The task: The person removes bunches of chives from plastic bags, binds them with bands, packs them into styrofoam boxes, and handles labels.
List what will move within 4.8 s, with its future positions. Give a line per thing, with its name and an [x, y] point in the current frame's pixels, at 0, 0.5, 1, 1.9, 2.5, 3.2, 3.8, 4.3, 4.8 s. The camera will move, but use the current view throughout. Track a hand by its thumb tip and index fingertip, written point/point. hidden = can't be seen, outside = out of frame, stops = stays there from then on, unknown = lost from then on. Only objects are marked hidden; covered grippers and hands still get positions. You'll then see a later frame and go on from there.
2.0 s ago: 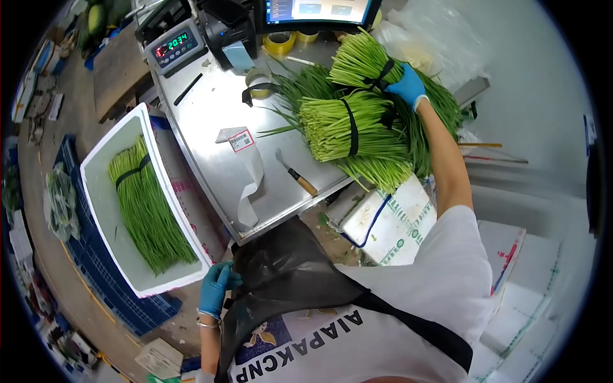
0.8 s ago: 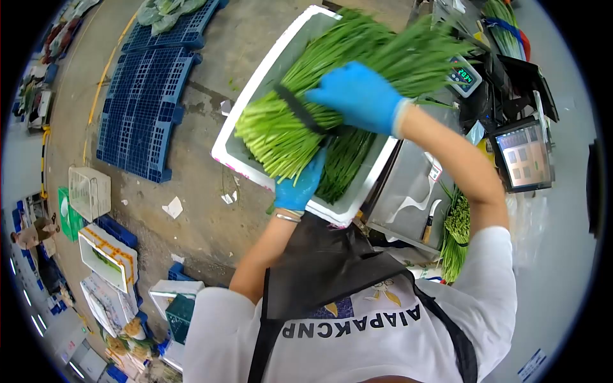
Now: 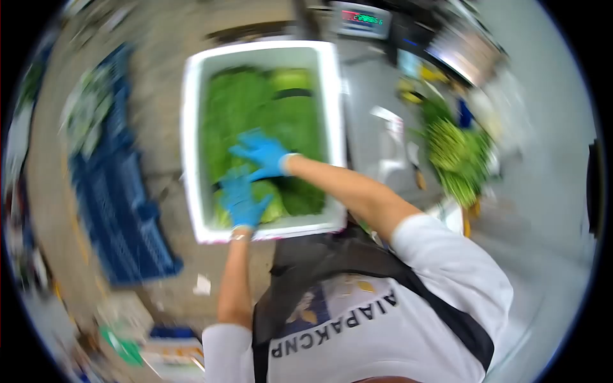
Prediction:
chive bundle with wide knotted black band: [238, 148] [258, 134] [252, 144] stops
chive bundle with thin black band: [460, 151] [462, 153] [456, 148] [498, 172] [476, 239] [447, 240] stops
large bunch of loose chives: [439, 117] [439, 117] [439, 117] [439, 117] [439, 117] [448, 153] [480, 167] [392, 118] [296, 131]
left hand: [267, 196]/[245, 169] [303, 181]/[291, 158] [430, 202]/[433, 180] [425, 209]/[425, 190] [450, 180]/[438, 196] [461, 175]/[458, 187] [477, 204]/[474, 203] [426, 198]/[419, 183] [314, 173]/[296, 183]
right hand: [249, 180]/[235, 149] [473, 151]/[472, 153] [463, 148]/[463, 153] [531, 171]/[527, 168] [500, 242]/[498, 244] [467, 178]/[463, 186] [468, 211]/[474, 207] [418, 214]/[427, 179] [314, 177]/[313, 177]

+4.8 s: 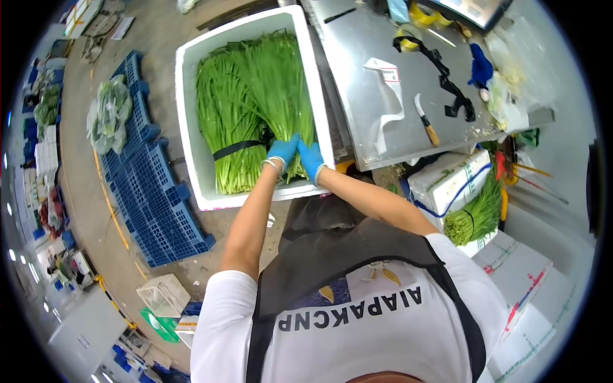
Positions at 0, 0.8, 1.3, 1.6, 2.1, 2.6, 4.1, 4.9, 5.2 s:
chive bundle with thin black band: [478, 209] [478, 209] [468, 208] [472, 210] [469, 211] [459, 223] [475, 219] [469, 220] [466, 223]
large bunch of loose chives: [280, 96] [283, 126] [296, 116] stops
left hand: [299, 133]/[288, 147] [311, 123]/[302, 103] [464, 231]/[457, 225] [463, 224]/[452, 230] [464, 221]/[446, 232] [461, 223]/[451, 231] [472, 233]/[469, 229] [461, 226]/[454, 242] [461, 226]/[454, 237]
right hand: [296, 137]/[302, 139] [431, 228]/[428, 222] [467, 230]/[459, 232] [461, 235]/[457, 235] [461, 234]/[459, 237] [447, 243]/[443, 252] [458, 257]/[456, 257] [460, 243]/[457, 249] [438, 251]/[435, 257]

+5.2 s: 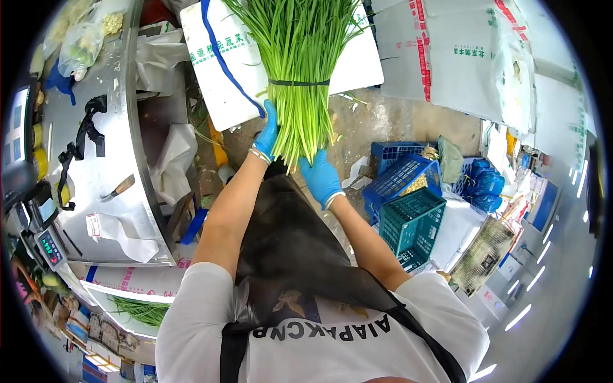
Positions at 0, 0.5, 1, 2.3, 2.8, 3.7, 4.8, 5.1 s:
chive bundle with thin black band: [299, 50] [299, 47] [301, 49] [297, 36] [297, 36] [297, 36] [302, 47] [300, 47]
thick handful of chives: [303, 129] [311, 111] [317, 128] [141, 350] [139, 310] [147, 311] stops
left hand: [270, 102]/[298, 104] [334, 148]/[324, 131] [280, 105]/[301, 112] [193, 381]/[175, 361] [158, 310]/[162, 302] [225, 263]/[222, 240] [301, 105]/[280, 105] [288, 103]/[283, 109]
right hand: [300, 160]/[315, 157] [297, 123]/[306, 111] [312, 149]/[309, 137] [213, 362]/[191, 342] [167, 324]/[151, 296] [324, 147]/[320, 141] [457, 166]/[446, 159] [335, 103]/[336, 103]

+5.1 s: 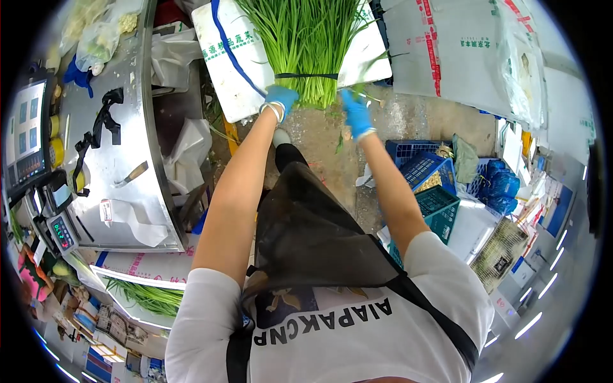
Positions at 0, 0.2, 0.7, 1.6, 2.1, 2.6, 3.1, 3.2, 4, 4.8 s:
handful of chives: hidden hidden [289, 112] [225, 196] [147, 314] [152, 298] [158, 299] stops
left hand: [296, 94]/[292, 101] [294, 106]/[294, 111] [305, 135]/[287, 127] [226, 286]/[218, 263] [173, 333]/[170, 330] [161, 316]/[153, 322] [215, 242]/[190, 220] [241, 227]/[220, 201] [257, 198]/[248, 183] [280, 97]/[307, 104]
right hand: [341, 93]/[343, 94] [311, 89]/[317, 87] [331, 114]/[327, 113] [237, 288]/[234, 276] [185, 339]/[184, 333] [194, 306]/[194, 300] [324, 141]/[322, 141] [335, 124]/[333, 121] [315, 96]/[329, 97] [311, 138]/[325, 133]

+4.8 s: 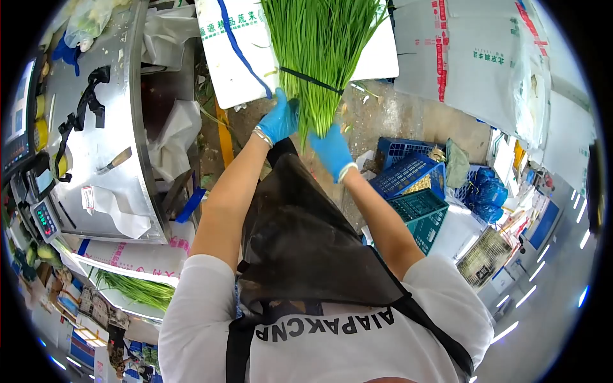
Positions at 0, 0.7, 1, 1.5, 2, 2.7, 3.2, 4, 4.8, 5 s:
chive bundle with thin black band: [316, 40] [322, 43] [322, 42] [299, 34] stops
handful of chives: [316, 110] [290, 125] [260, 181] [142, 339] [149, 356] [142, 326] [142, 326] hidden hidden hidden
small sheaf of chives: hidden hidden hidden hidden hidden [145, 327] [147, 329] [141, 346] [138, 358] [139, 356]
left hand: [280, 87]/[308, 97] [294, 141]/[311, 140] [252, 223]/[283, 198] [178, 347]/[178, 315] [177, 363]/[166, 348] [162, 326]/[160, 327] [163, 329]/[162, 332] [165, 351]/[164, 346] [166, 359]/[162, 351] [169, 356]/[162, 345]
right hand: [310, 135]/[325, 130] [346, 97]/[319, 113] [341, 86]/[311, 102] [217, 198]/[209, 216] [128, 335]/[134, 328] [149, 334]/[153, 327] [134, 325]/[140, 318] [156, 358]/[153, 344] [157, 362]/[153, 357] [159, 361]/[155, 355]

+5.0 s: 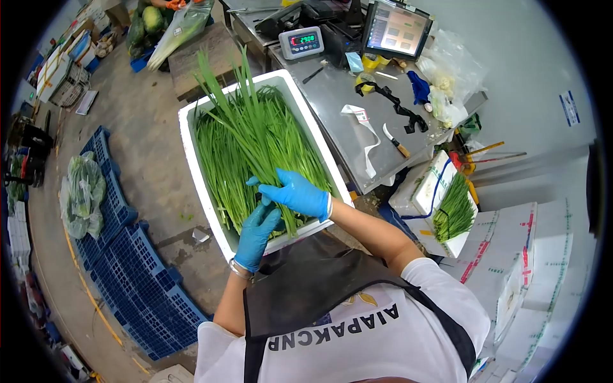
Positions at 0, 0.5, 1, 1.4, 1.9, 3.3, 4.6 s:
chive bundle with thin black band: [454, 211] [454, 211] [454, 211] [454, 211] [454, 211] [459, 201] [448, 178]
small sheaf of chives: [253, 144] [278, 125] [320, 134] [449, 185] [478, 219] hidden hidden
left hand: [274, 211]/[273, 198] [248, 207]/[252, 199] [275, 198]/[278, 192] [327, 189]/[328, 182] [457, 206]/[456, 202] [460, 207]/[454, 194] [276, 184]/[252, 165]
right hand: [261, 190]/[253, 182] [283, 165]/[282, 160] [319, 166]/[319, 168] [441, 198]/[431, 195] [482, 212]/[479, 210] [465, 212]/[466, 216] [281, 183]/[281, 158]

